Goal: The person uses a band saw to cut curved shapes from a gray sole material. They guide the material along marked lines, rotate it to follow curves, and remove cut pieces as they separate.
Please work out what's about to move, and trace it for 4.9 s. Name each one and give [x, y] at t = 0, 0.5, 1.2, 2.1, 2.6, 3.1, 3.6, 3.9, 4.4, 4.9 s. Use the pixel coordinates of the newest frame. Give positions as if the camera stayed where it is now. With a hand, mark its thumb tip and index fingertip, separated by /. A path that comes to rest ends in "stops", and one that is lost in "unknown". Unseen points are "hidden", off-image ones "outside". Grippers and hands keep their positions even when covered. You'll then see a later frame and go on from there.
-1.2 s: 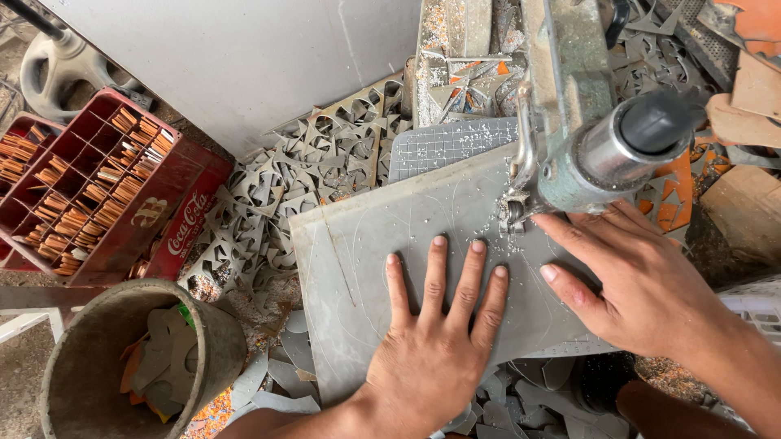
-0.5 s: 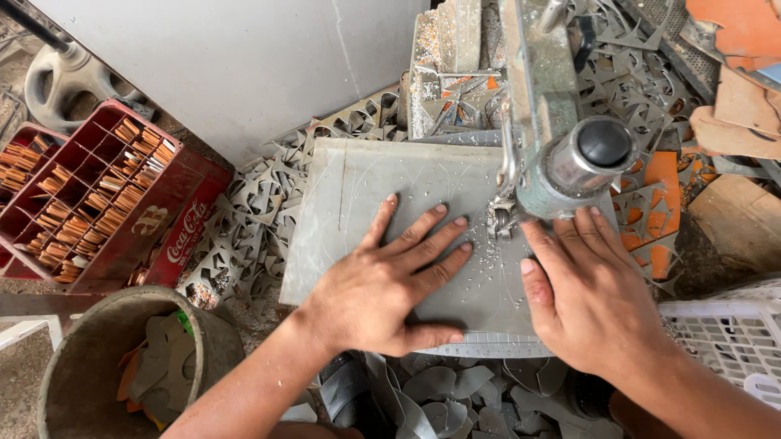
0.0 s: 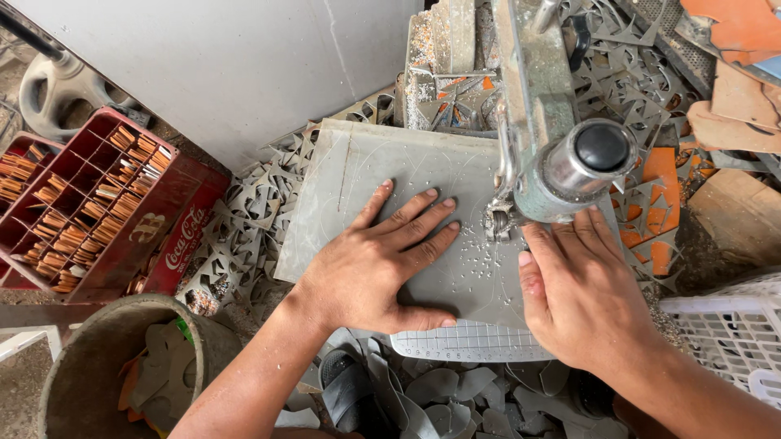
gray sole material sheet: [451, 228] [451, 221] [445, 212] [463, 200] [469, 198] [479, 203] [493, 201] [506, 204] [513, 191] [537, 189]
left hand: [452, 325]/[450, 229] [455, 320]/[446, 220] [447, 309]/[440, 210] [453, 294]/[446, 186] [448, 290]/[447, 176] [438, 288]/[453, 167] [430, 275]/[462, 151] [439, 278]/[420, 171] [482, 350]/[447, 269] [470, 314]/[453, 249]
right hand: [529, 262]/[532, 223] [532, 250]/[534, 226] [525, 241]/[528, 226] [546, 246]/[547, 238] [546, 253]/[552, 247] [557, 264]/[556, 254] [545, 277]/[552, 257] [555, 296]/[595, 263] [530, 353]/[517, 240] [521, 345]/[527, 259]

